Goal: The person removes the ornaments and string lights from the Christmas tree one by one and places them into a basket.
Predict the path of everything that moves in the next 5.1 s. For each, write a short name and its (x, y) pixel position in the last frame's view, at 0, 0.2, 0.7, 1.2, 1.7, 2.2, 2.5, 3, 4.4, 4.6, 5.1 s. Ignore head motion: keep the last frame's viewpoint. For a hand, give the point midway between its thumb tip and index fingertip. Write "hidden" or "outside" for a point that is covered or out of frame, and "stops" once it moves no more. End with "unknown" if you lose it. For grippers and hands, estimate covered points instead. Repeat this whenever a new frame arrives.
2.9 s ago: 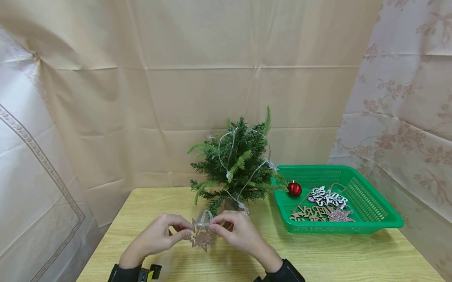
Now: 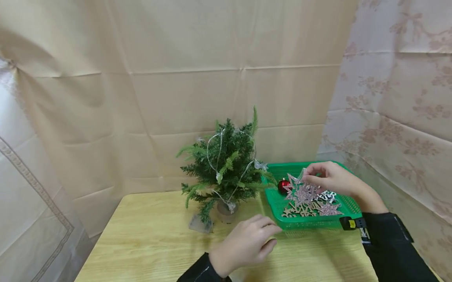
glittery rose-gold star ornament: (299, 190) (306, 188) (310, 194) (310, 199) (311, 200) (313, 202) (312, 203) (312, 203) hidden hidden hidden
left hand: (279, 237) (286, 231) (291, 223) (288, 223) (288, 223) (288, 223) (288, 223) (293, 225) (212, 175) (216, 177) (221, 178)
right hand: (304, 180) (305, 175) (309, 185) (310, 192) (308, 193) (308, 194) (310, 192) (292, 168) (254, 161) (253, 163) (252, 166)

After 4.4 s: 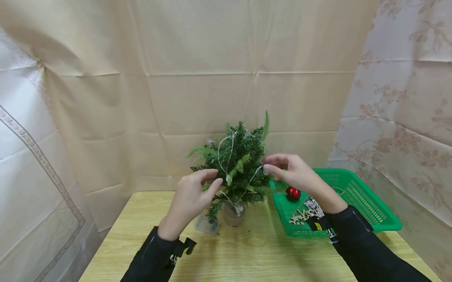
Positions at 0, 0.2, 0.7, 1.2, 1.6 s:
left hand: (221, 177) (225, 178) stops

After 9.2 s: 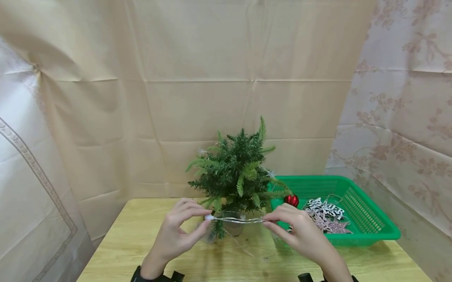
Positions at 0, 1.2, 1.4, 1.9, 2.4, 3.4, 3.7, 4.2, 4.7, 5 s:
string lights: (239, 221) (223, 241) (223, 240) (222, 239) (224, 223) (225, 236) (226, 237) (223, 221) (222, 219) (225, 215)
left hand: (211, 219) (208, 235) (208, 234) (206, 234) (202, 224) (220, 216) (220, 221) (209, 215) (197, 209) (194, 205)
right hand: (263, 224) (226, 249) (227, 250) (225, 249) (239, 233) (236, 242) (237, 243) (241, 226) (243, 225) (249, 220)

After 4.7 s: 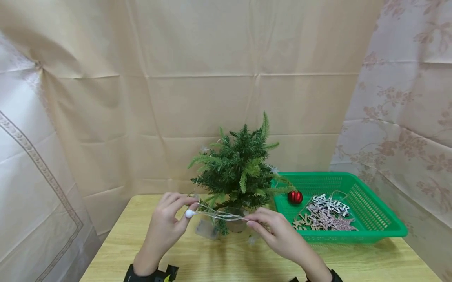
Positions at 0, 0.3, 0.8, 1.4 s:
string lights: (225, 216) (227, 212) (227, 188) (229, 158)
left hand: (200, 206) (196, 202) (182, 172) (184, 148)
right hand: (246, 222) (252, 217) (253, 195) (257, 166)

